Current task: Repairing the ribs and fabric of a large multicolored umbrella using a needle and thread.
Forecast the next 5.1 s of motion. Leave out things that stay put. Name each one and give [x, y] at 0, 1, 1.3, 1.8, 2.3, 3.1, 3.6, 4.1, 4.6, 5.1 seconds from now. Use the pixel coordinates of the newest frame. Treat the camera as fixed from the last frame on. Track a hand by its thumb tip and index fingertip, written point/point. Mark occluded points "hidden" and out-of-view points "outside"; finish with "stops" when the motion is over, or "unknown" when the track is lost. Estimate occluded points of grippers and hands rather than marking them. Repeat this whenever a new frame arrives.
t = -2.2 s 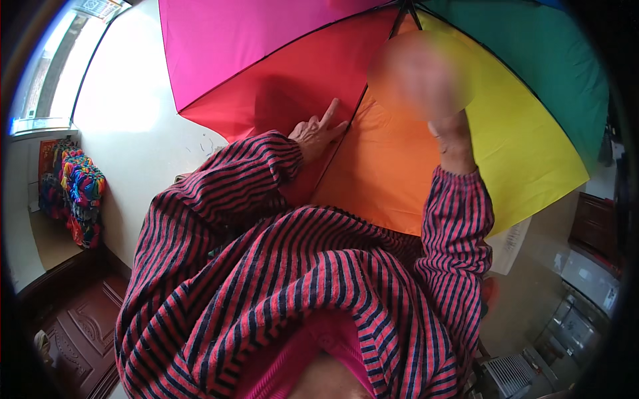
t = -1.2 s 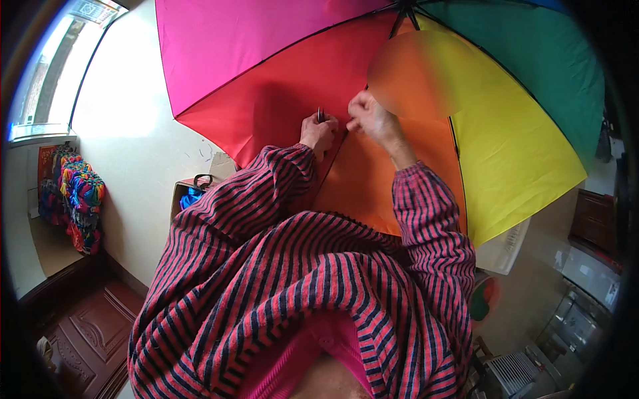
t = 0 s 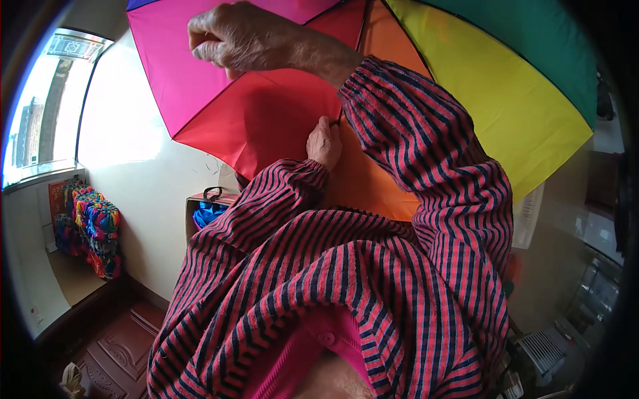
large rainbow umbrella: [359, 85] [372, 47] [378, 44] [373, 47] [374, 46] [371, 42] [369, 45] stops
sewing needle with dark thread: [192, 50] [371, 56] [362, 53] [356, 50] [360, 54] [354, 59] [370, 57] [374, 52] [359, 57] [359, 60]
small black thread snips: [332, 123] [334, 47] [326, 49] [323, 46] [321, 44] [317, 51] [324, 50] [318, 54] stops
left hand: [335, 128]/[331, 123] [350, 51]/[347, 48] [353, 52]/[351, 51] [346, 47]/[348, 52] [341, 43]/[347, 48] [331, 45]/[340, 51] [348, 50]/[347, 51] [340, 50]/[340, 52] [341, 50]/[343, 55] [336, 50]/[340, 54]
right hand: [199, 53]/[205, 54] [381, 42]/[385, 45] [367, 55]/[371, 55] [362, 52]/[364, 50] [367, 47]/[373, 44] [359, 53]/[367, 49] [382, 48]/[383, 47] [389, 45]/[394, 46] [366, 60]/[365, 57] [365, 59]/[373, 51]

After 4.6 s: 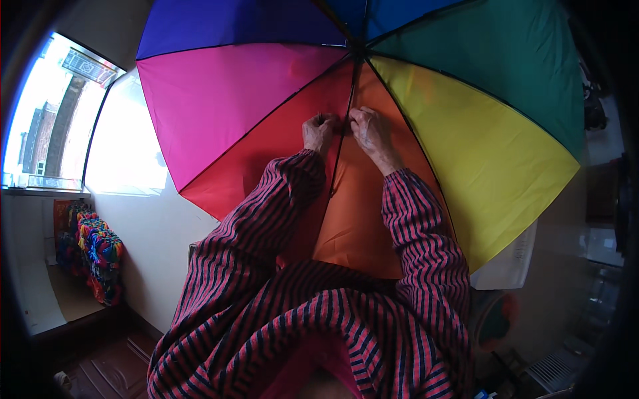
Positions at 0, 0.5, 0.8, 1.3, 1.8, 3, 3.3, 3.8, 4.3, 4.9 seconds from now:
sewing needle with dark thread: [349, 119] [348, 121] [347, 120] [346, 120] [347, 119] [349, 120] [350, 111] [342, 96] [345, 112] [403, 66]
left hand: [335, 112]/[336, 117] [330, 113]/[334, 117] [331, 111]/[336, 115] [330, 114]/[334, 119] [330, 113]/[334, 118] [347, 121]/[346, 118] [342, 120]/[340, 117] [344, 120]/[342, 111] [335, 112]/[336, 112] [340, 119]/[341, 119]
right hand: [355, 120]/[354, 118] [354, 119]/[360, 112] [351, 120]/[357, 113] [350, 121]/[356, 115] [351, 120]/[355, 116] [358, 122]/[358, 123] [352, 113]/[354, 114] [349, 82]/[349, 90] [350, 109]/[354, 110] [402, 55]/[401, 57]

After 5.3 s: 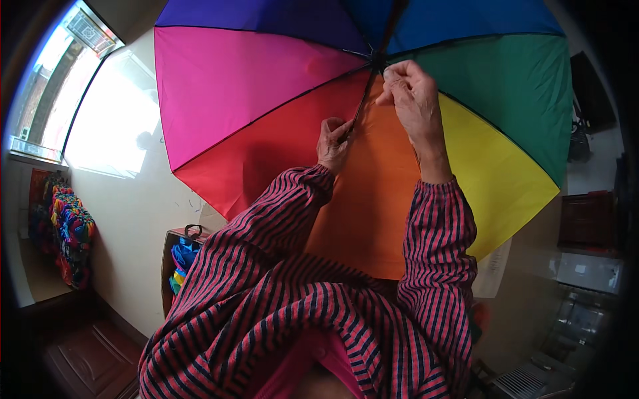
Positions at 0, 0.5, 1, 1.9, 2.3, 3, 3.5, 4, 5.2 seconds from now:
large rainbow umbrella: [367, 116] [374, 121] [371, 120] [381, 106] [379, 104] [365, 133] [381, 131] [372, 131] [370, 149]
sewing needle with dark thread: [384, 74] [364, 121] [364, 96] [240, 92] [226, 115] [461, 178] [432, 212] [515, 201] [365, 177]
small black thread snips: [333, 126] [326, 112] [333, 120] hidden hidden [331, 153] [342, 150] [350, 174] [337, 174]
left hand: [351, 130]/[352, 121] [344, 108]/[345, 110] [349, 120]/[349, 121] [359, 124]/[351, 114] [360, 115]/[357, 107] [331, 153]/[326, 146] [345, 152]/[340, 145] [349, 177]/[342, 168] [348, 182]/[347, 183]
right hand: [397, 66]/[395, 68] [370, 115]/[370, 112] [365, 95]/[364, 98] [251, 110]/[252, 100] [238, 131]/[241, 124] [463, 173]/[462, 172] [441, 206]/[439, 207] [525, 192]/[531, 189] [364, 181]/[365, 182]

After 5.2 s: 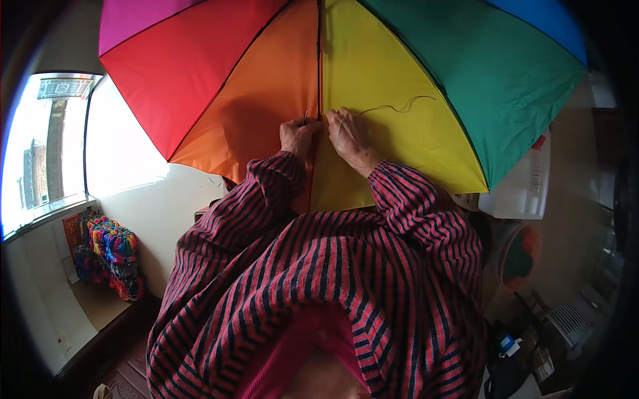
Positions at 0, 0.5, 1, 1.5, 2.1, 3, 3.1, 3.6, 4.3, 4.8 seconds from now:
sewing needle with dark thread: [333, 114] [324, 112] [326, 115] [398, 91] [325, 117] stops
right hand: [333, 119]/[336, 119] [327, 116]/[331, 118] [329, 120]/[333, 115] [406, 77]/[400, 83] [328, 118]/[332, 121] [332, 124]/[335, 115] [330, 122]/[333, 115] stops

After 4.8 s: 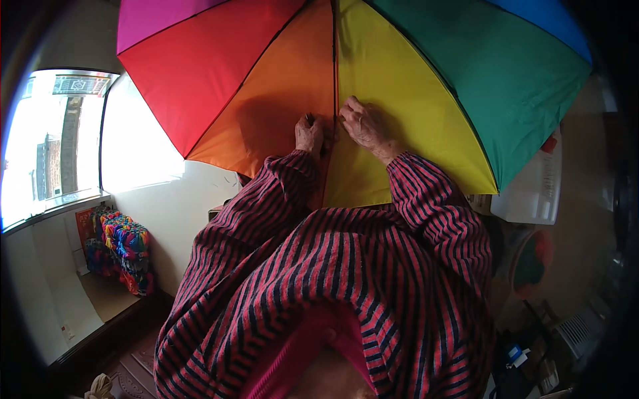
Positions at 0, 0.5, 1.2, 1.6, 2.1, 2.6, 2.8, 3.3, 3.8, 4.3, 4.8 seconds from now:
large rainbow umbrella: [343, 80] [345, 81] [337, 80] [348, 81] [347, 83] [360, 48] [347, 47] [360, 68] [360, 70] [368, 72] [370, 71]
sewing needle with dark thread: [338, 118] [340, 120] [395, 90] [359, 102] [348, 103] [334, 101] [328, 71] [329, 107] [329, 113] [367, 79] [339, 53]
small black thread snips: [310, 121] [311, 123] [316, 122] [326, 121] [318, 122] [325, 120] [320, 121] [308, 123] [309, 125] [343, 128] [342, 135]
left hand: [326, 119]/[328, 124] [325, 120]/[326, 124] [331, 123]/[330, 124] [339, 124]/[339, 122] [329, 124]/[325, 123] [327, 120]/[323, 118] [332, 121]/[330, 117] [321, 114]/[320, 115] [321, 115]/[322, 119] [342, 130]/[343, 124] [342, 132]/[346, 113]
right hand: [347, 118]/[346, 115] [347, 117]/[346, 117] [408, 82]/[406, 86] [362, 103]/[364, 105] [348, 112]/[348, 109] [328, 99]/[329, 96] [327, 66]/[330, 68] [330, 117]/[334, 113] [335, 113]/[342, 113] [362, 59]/[365, 63] [339, 48]/[340, 48]

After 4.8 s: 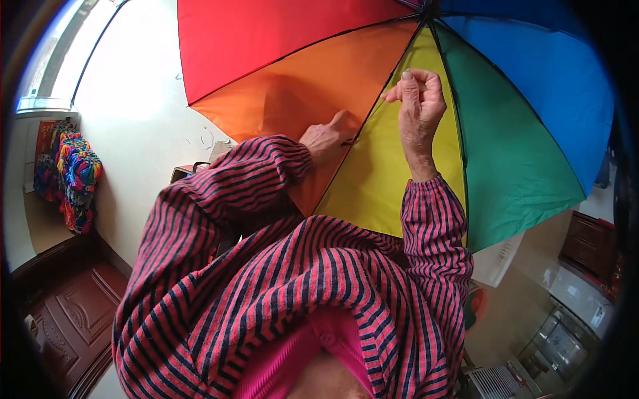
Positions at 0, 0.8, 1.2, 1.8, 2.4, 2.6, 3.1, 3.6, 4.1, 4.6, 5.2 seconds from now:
large rainbow umbrella: [404, 100] [402, 95] [400, 98] [398, 92] [393, 94] [393, 93] [403, 77] [411, 56] [409, 58] [408, 54] [405, 53]
sewing needle with dark thread: [404, 76] [356, 117] [373, 106] [372, 46] [296, 52] [291, 59] [417, 115] [398, 62] [392, 53] [394, 57] [389, 54]
small black thread snips: [346, 144] [329, 122] [331, 120] [341, 129] [345, 130] [345, 128] [330, 85] [359, 47] [364, 44] [358, 42] [358, 44]
left hand: [348, 140]/[360, 125] [346, 118]/[347, 121] [342, 123]/[342, 126] [351, 128]/[348, 123] [347, 134]/[341, 129] [346, 132]/[342, 127] [341, 87]/[341, 91] [377, 49]/[385, 53] [379, 48]/[382, 57] [373, 43]/[379, 52] [374, 46]/[377, 51]
right hand: [408, 71]/[407, 72] [360, 125]/[364, 127] [379, 98]/[375, 106] [369, 45]/[369, 53] [297, 51]/[304, 54] [290, 56]/[297, 59] [418, 106]/[418, 105] [404, 66]/[407, 67] [398, 57]/[398, 58] [397, 59]/[405, 54] [393, 56]/[396, 54]

